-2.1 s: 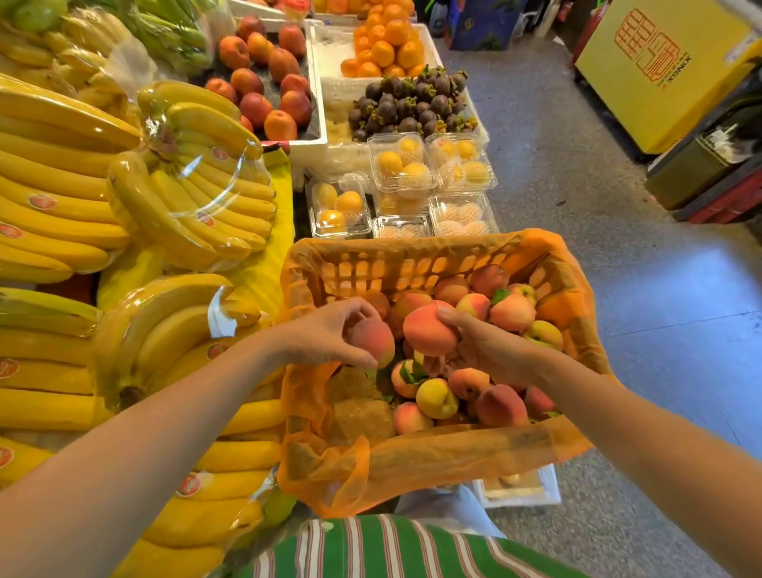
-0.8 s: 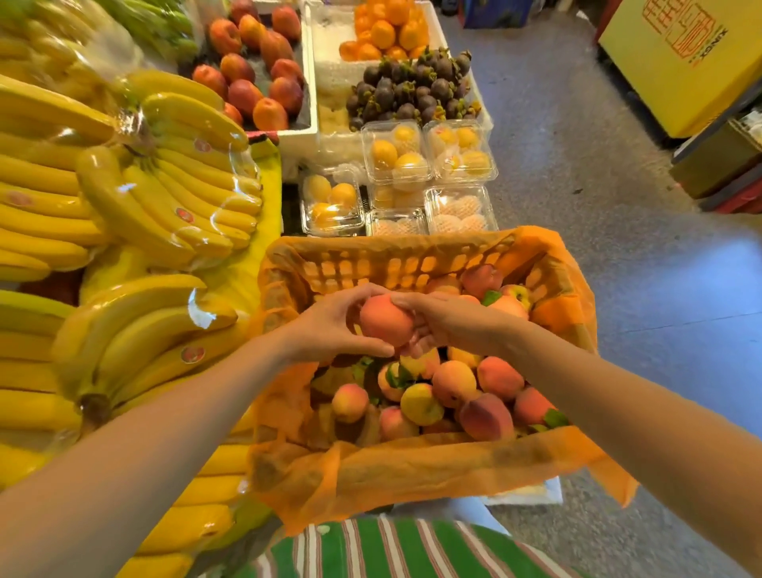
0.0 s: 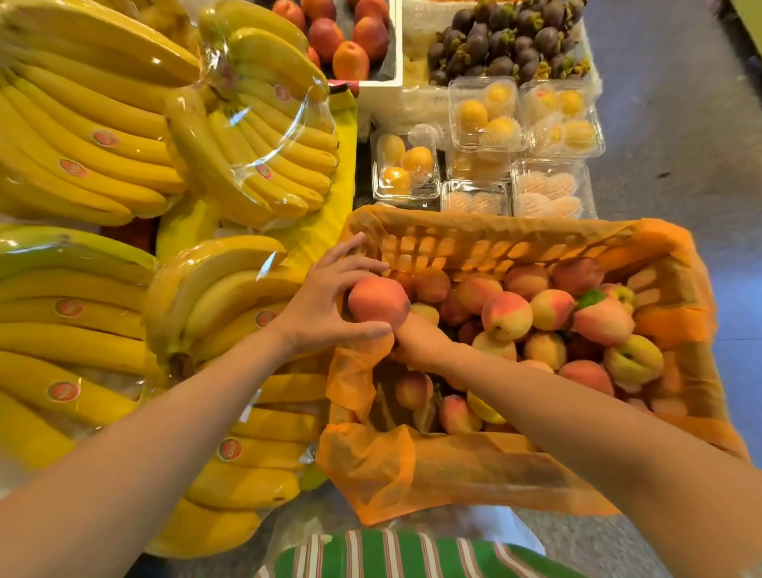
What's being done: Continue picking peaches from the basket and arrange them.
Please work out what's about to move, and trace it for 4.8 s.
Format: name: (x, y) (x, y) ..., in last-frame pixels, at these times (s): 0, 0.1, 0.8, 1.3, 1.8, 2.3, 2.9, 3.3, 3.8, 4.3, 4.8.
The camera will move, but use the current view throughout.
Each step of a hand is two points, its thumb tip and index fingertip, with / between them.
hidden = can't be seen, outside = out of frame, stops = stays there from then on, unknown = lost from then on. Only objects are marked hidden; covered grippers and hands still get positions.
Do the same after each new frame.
red peach: (379, 301) (378, 305) (406, 330) (410, 414) (381, 412) stops
pink peach: hidden hidden (462, 336) (489, 384) (471, 372) (392, 362) (383, 371) stops
pink-orange peach: (431, 285) (431, 285) (431, 285) (431, 285) (431, 285) (431, 285) (418, 292) (410, 299) (417, 357) (412, 349) (412, 349)
small yellow peach: (423, 315) (423, 315) (423, 315) (423, 315) (423, 315) (423, 315) (423, 315) (423, 315) (423, 315) (398, 319) (412, 330)
left hand: (394, 322)/(390, 279) (394, 327)/(390, 282) (408, 363)/(418, 303) (389, 426)/(422, 391) (425, 324)/(432, 326) (387, 288)/(400, 275) (383, 284)/(398, 275) (384, 285)/(399, 272) (382, 285)/(398, 273) stops
right hand: (386, 351)/(373, 321) (385, 355)/(372, 323) (463, 314)/(441, 340) (485, 379)/(483, 375) (477, 388)/(454, 351) (387, 379)/(392, 341) (418, 309)/(433, 274) (407, 286)/(412, 293) (412, 353)/(424, 349) (390, 325)/(415, 308) (415, 345)/(408, 303)

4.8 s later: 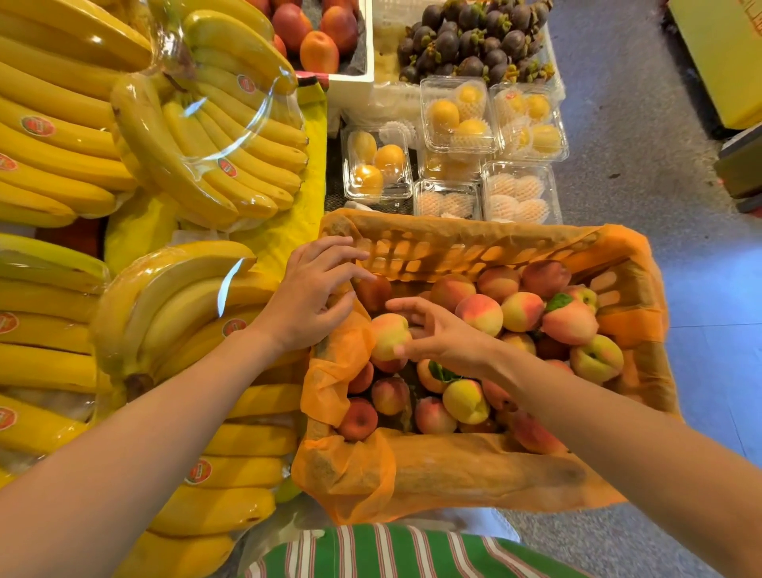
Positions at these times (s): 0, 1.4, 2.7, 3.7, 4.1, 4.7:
small yellow peach: (389, 337) (361, 318) (361, 318) (372, 316) hidden hidden
left hand: (355, 290)/(374, 278) (353, 289)/(373, 280) (361, 274)/(378, 262) (369, 273)/(384, 253) stops
right hand: (393, 352)/(384, 308) (360, 297)/(379, 300) (387, 306)/(399, 290) (364, 331)/(379, 295) (369, 298)/(382, 271) (438, 316)/(450, 273)

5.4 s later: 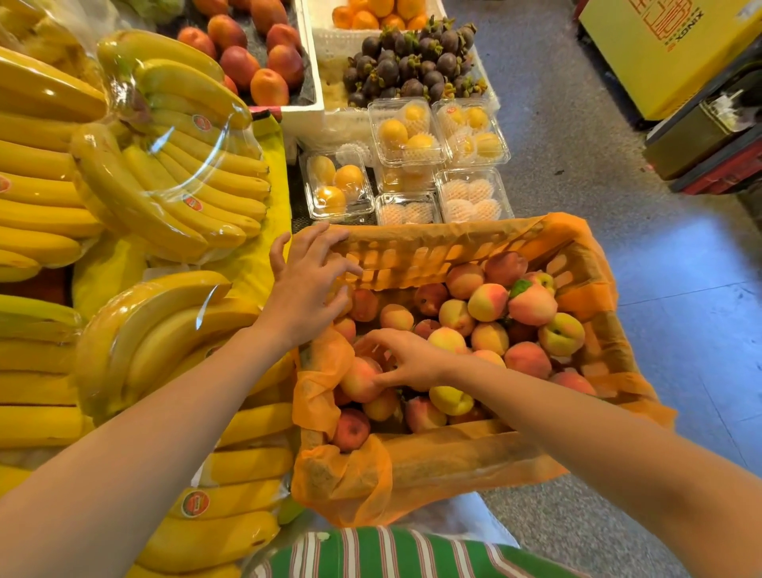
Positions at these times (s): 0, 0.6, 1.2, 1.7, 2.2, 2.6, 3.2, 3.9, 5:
red and yellow peach: (488, 301) (495, 302) (473, 319) (390, 321) hidden hidden hidden hidden hidden
pale pink peach with leaf: (532, 304) (533, 306) (524, 307) (454, 318) (431, 308) (401, 343) hidden hidden (401, 343)
large dark red peach: (517, 407) (517, 407) (517, 407) (517, 407) (517, 407) (517, 407) (517, 407) (516, 388) (414, 381)
yellowish peach with leaves: (418, 372) (418, 372) (418, 372) (418, 372) (418, 372) (418, 372) (418, 372) (427, 363) (399, 422)
left hand: (345, 287)/(358, 276) (478, 326)/(488, 291) (469, 338)/(480, 300) (390, 326)/(391, 296) (371, 305)/(374, 285) (367, 325)/(375, 304) (452, 355)/(451, 324) (435, 384)/(450, 347) (372, 364)/(375, 344)
right hand: (368, 382)/(361, 346) (519, 331)/(518, 287) (510, 321)/(514, 285) (446, 330)/(446, 295) (423, 318)/(434, 292) (398, 356)/(393, 321) (498, 388)/(490, 352) (513, 393)/(513, 363) (417, 397)/(406, 354)

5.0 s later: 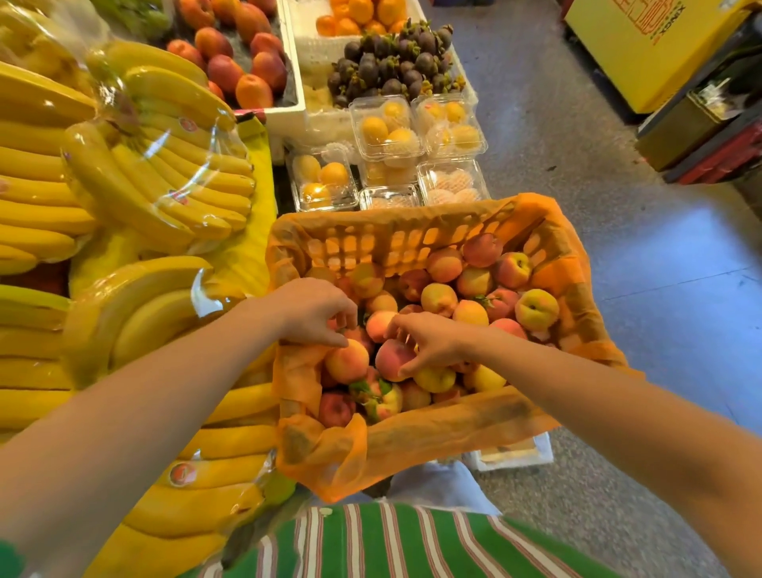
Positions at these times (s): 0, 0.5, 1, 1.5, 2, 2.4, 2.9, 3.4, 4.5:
yellow-green peach: (537, 309) (537, 309) (532, 314) (457, 299) (402, 291) stops
orange peach: (464, 348) (464, 348) (465, 345) (395, 306) (347, 318) (354, 315) hidden hidden hidden
left hand: (351, 342)/(356, 325) (426, 316)/(428, 300) (465, 366)/(476, 330) (396, 320)/(404, 285) (351, 318)/(358, 292) (392, 289)/(390, 275) (473, 268)/(506, 234) (467, 272)/(489, 245) (454, 328)/(452, 296)
right hand: (397, 374)/(388, 334) (474, 330)/(473, 305) (533, 308)/(517, 292) (454, 313)/(452, 278) (400, 305)/(410, 274) (430, 292)/(427, 269) (507, 287)/(517, 243) (511, 277)/(509, 248) (489, 308)/(488, 287)

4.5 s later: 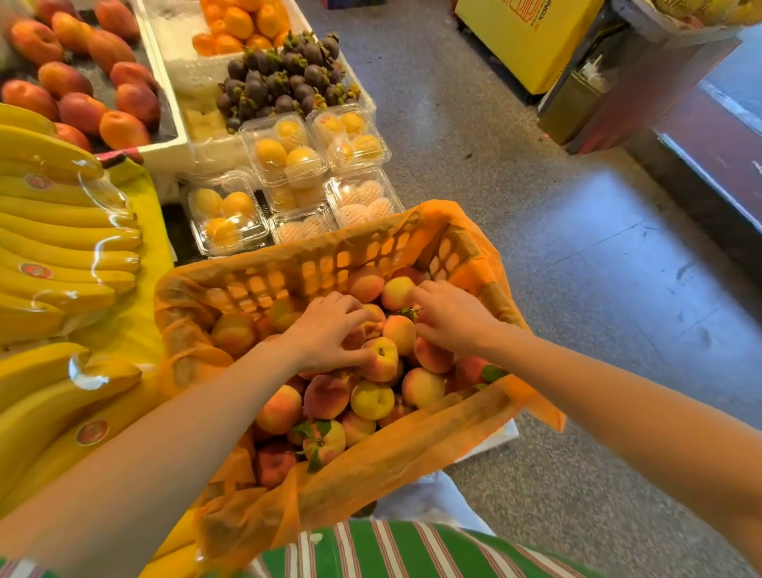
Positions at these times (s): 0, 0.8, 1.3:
left hand: (378, 355)/(376, 317) (405, 390)/(411, 344) (410, 370)/(405, 348)
right hand: (413, 322)/(409, 301) (419, 351)/(423, 316) (438, 352)/(431, 327)

